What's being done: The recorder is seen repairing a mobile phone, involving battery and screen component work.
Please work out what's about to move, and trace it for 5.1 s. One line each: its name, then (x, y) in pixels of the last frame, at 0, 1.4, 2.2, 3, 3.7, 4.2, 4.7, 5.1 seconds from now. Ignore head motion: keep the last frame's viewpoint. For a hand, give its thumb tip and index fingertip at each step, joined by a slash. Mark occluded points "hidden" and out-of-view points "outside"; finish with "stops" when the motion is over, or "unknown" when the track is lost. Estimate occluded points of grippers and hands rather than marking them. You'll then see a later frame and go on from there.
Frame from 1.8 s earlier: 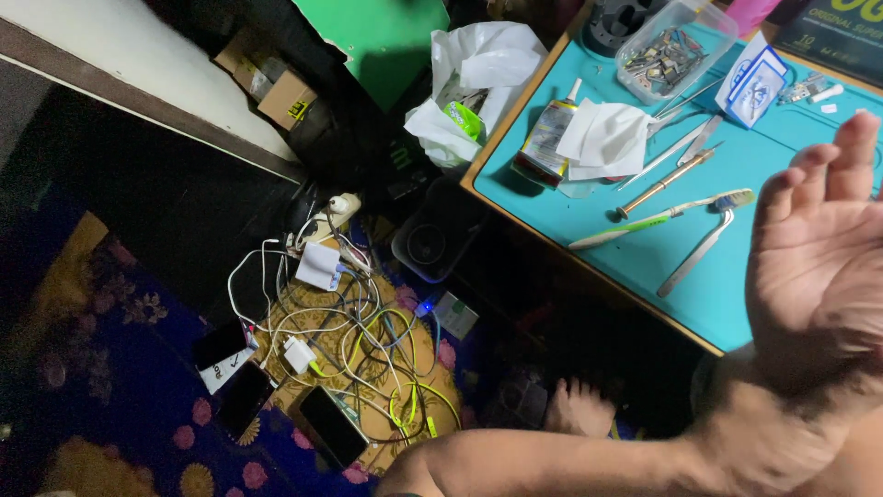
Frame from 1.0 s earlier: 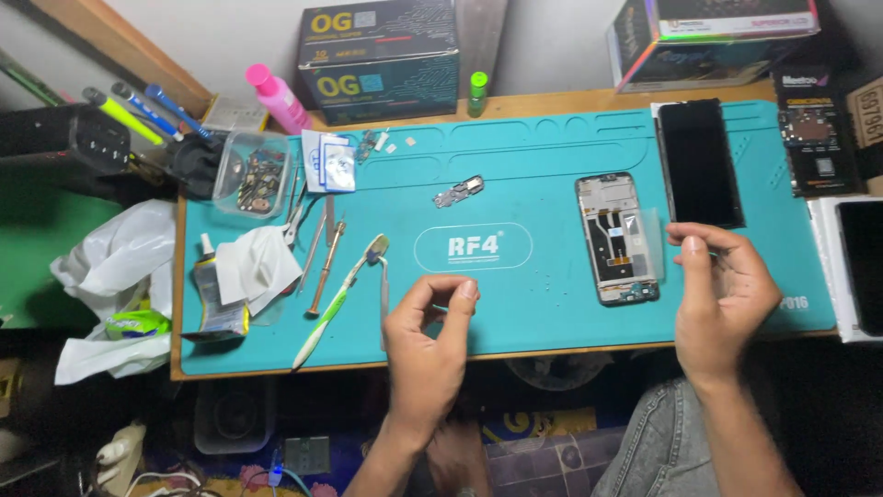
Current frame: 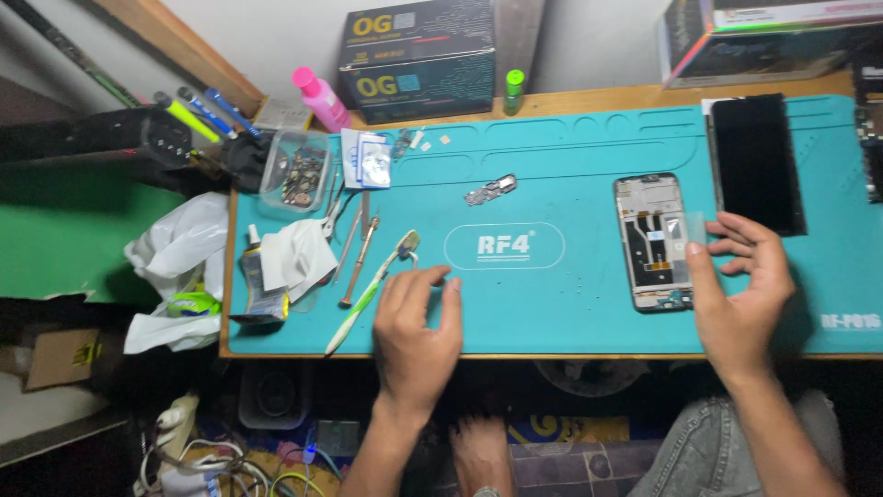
silver phone midframe: (654, 243) (654, 243) (647, 248) (595, 268) (551, 274) (579, 243) (587, 246) (610, 248)
left hand: (441, 281)/(434, 268) (571, 243)/(572, 231) (608, 285)/(605, 272) (565, 297)/(566, 266) (520, 263)/(515, 249) (550, 282)/(549, 272) (593, 321)/(585, 304) (573, 302)/(553, 276)
right hand: (694, 249)/(719, 228) (702, 250)/(715, 227) (693, 248)/(705, 245) (641, 257)/(589, 233) (588, 256)/(538, 253) (623, 224)/(558, 209) (637, 229)/(568, 207) (659, 232)/(589, 205)

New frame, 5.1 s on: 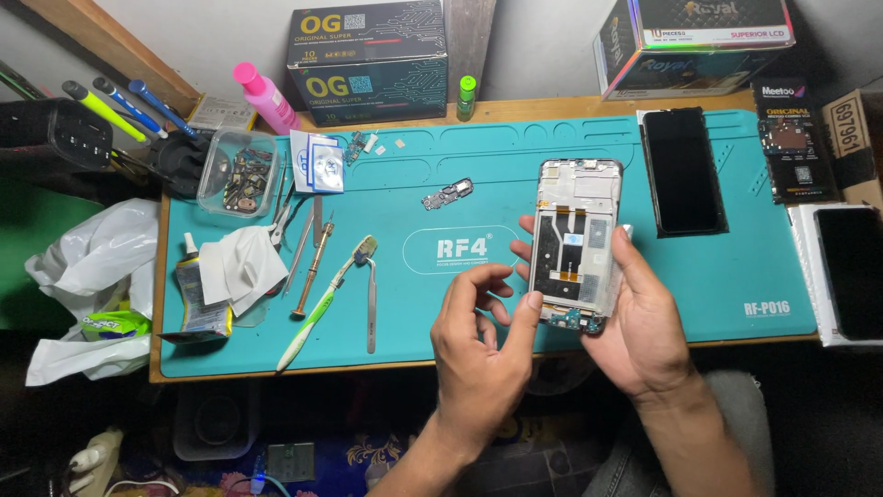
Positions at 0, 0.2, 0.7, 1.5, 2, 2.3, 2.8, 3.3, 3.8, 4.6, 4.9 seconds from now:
silver phone midframe: (574, 246) (582, 241) (628, 232) (640, 235) (642, 236) (642, 237) stops
small black phone speaker module: (447, 193) (447, 193) (447, 193) (447, 203) (519, 282) (515, 289) (504, 287) (492, 285) (507, 290) (513, 311) (536, 309)
left hand: (543, 301)/(521, 276) (539, 303)/(542, 287) (472, 246)/(464, 224) (445, 215)/(432, 206) (506, 282)/(513, 275) (508, 298)/(506, 285) (500, 299)/(500, 286) (490, 293)/(487, 272) (507, 304)/(498, 286) (513, 327)/(506, 305) (534, 326)/(530, 304)
right hand: (622, 227)/(553, 204) (634, 225)/(564, 199) (684, 220)/(616, 191) (721, 232)/(650, 179) (725, 234)/(657, 178) (726, 238)/(657, 177) (721, 239)/(656, 180) (715, 240)/(653, 182) (710, 239)/(652, 182) (704, 242)/(653, 185) (703, 241)/(650, 185)

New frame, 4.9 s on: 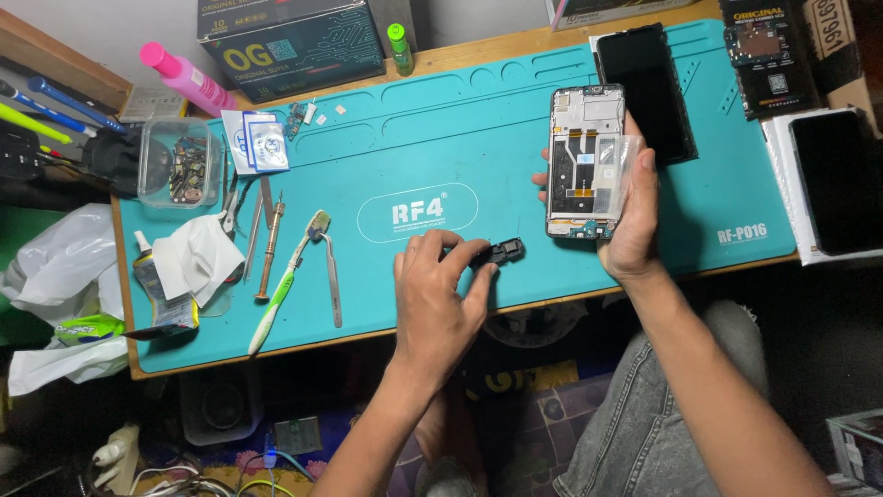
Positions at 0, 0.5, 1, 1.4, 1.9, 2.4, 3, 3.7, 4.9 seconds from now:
silver phone midframe: (585, 163) (584, 163) (585, 162) (582, 162) (581, 163) (583, 160) (473, 213) (484, 151) (499, 195)
small black phone speaker module: (498, 253) (474, 248) (479, 242) (443, 247) (389, 180) stops
left hand: (491, 270)/(483, 247) (471, 264)/(461, 243) (464, 249)/(468, 246) (428, 235)/(435, 227) (376, 187)/(368, 167) (443, 202)/(437, 190) (458, 215)/(442, 188) (440, 209)/(411, 171) (499, 285)/(479, 218)
right hand: (651, 153)/(601, 101) (647, 152)/(599, 100) (649, 151)/(597, 102) (647, 149)/(593, 102) (642, 153)/(593, 100) (652, 149)/(600, 96) (545, 188)/(488, 153) (572, 133)/(494, 104) (546, 154)/(514, 137)

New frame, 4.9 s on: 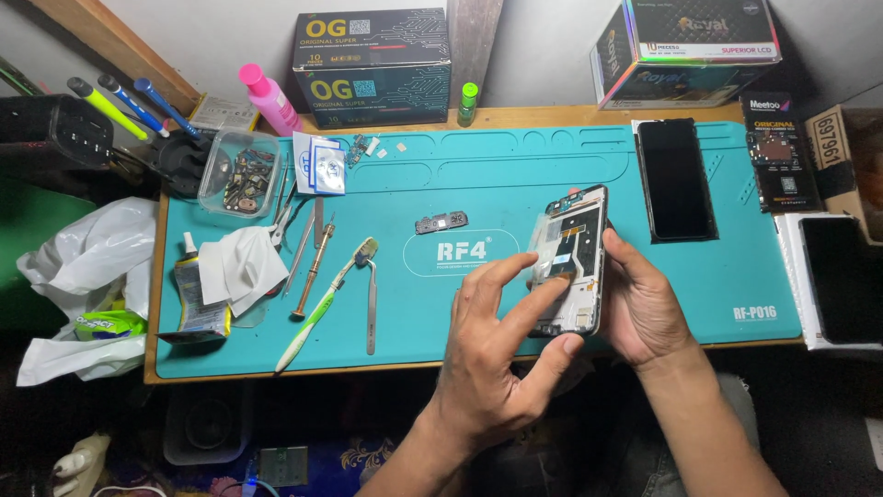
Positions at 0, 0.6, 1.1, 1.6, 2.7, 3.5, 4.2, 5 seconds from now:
silver phone midframe: (568, 262) (547, 281) (539, 278) (545, 283) (532, 283) (532, 284) (537, 279) (532, 272)
left hand: (576, 347)/(562, 283) (584, 335)/(550, 252) (557, 319)/(546, 258) (560, 331)/(546, 257) (545, 317)/(543, 255) (545, 321)/(544, 257) (552, 321)/(548, 256) (545, 312)/(544, 245)
right hand: (610, 232)/(573, 210) (567, 273)/(567, 202) (558, 278)/(566, 198) (566, 283)/(570, 203) (554, 274)/(550, 211) (561, 276)/(545, 219) (566, 276)/(550, 215) (563, 264)/(547, 200)

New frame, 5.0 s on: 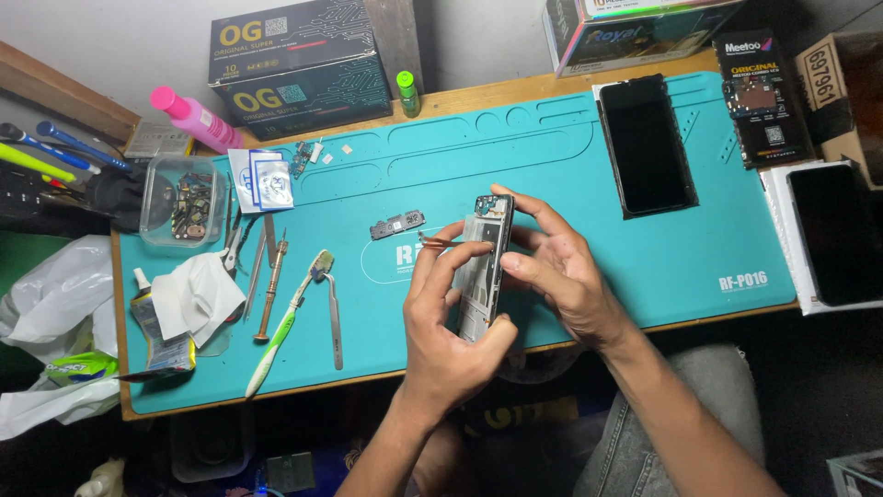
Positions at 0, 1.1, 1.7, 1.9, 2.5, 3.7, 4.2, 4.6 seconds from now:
silver phone midframe: (483, 272) (466, 278) (464, 283) (466, 285) (481, 284) (438, 268) (505, 258) (520, 244)
phone LCD screen with flex cable: hidden (477, 277) (474, 282) (478, 285) (491, 276) (464, 247) (503, 228) (510, 220)
left hand: (499, 314)/(489, 244) (483, 289)/(468, 253) (473, 289)/(464, 258) (476, 288)/(464, 258) (452, 266)/(415, 201) (414, 236)/(405, 220) (428, 266)/(419, 238) (446, 276)/(439, 256)
right hand: (513, 260)/(496, 190) (479, 264)/(470, 201) (477, 267)/(464, 206) (476, 266)/(465, 205) (480, 274)/(470, 203) (449, 287)/(454, 194) (464, 272)/(545, 184) (486, 265)/(554, 160)

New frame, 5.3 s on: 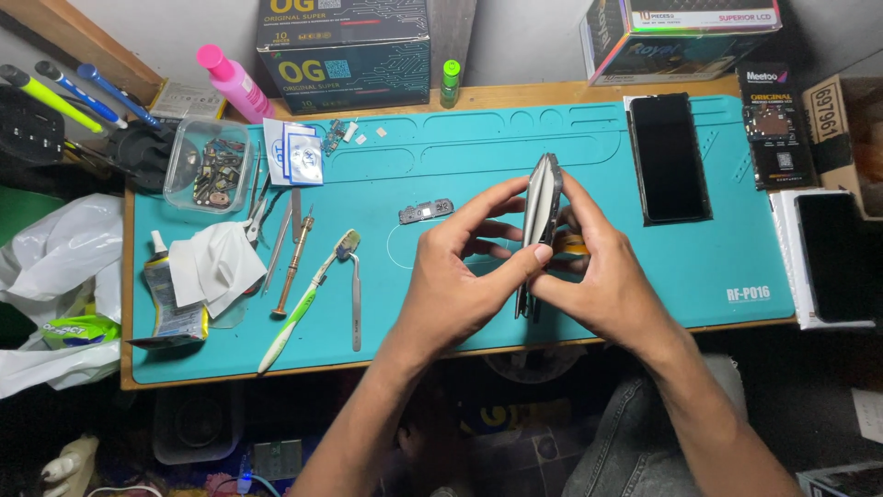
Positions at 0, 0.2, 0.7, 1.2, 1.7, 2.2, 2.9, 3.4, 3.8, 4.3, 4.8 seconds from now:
silver phone midframe: (546, 237) (546, 239) (525, 247) (546, 229) (550, 229) (558, 234) (573, 247) (610, 225) (622, 223) (626, 229) (627, 231)
phone LCD screen with flex cable: (531, 232) (532, 236) (500, 244) (511, 219) (494, 224) (496, 221) (498, 244) (493, 256) (496, 297) (481, 321) (452, 300)
left hand: (542, 254)/(530, 179) (537, 252)/(528, 176) (497, 205)/(502, 186) (515, 271)/(477, 166) (495, 253)/(496, 249) (486, 243)/(483, 231) (493, 259)/(479, 222) (492, 270)/(475, 238) (502, 291)/(492, 277) (477, 296)/(478, 288) (426, 287)/(426, 259)
right hand: (529, 270)/(559, 165) (535, 277)/(550, 168) (511, 285)/(527, 175) (536, 250)/(547, 171) (553, 241)/(538, 179) (569, 248)/(545, 196) (624, 192)/(560, 191) (675, 173)/(576, 167) (691, 175)/(590, 165) (698, 178)/(593, 167) (697, 180)/(594, 169)

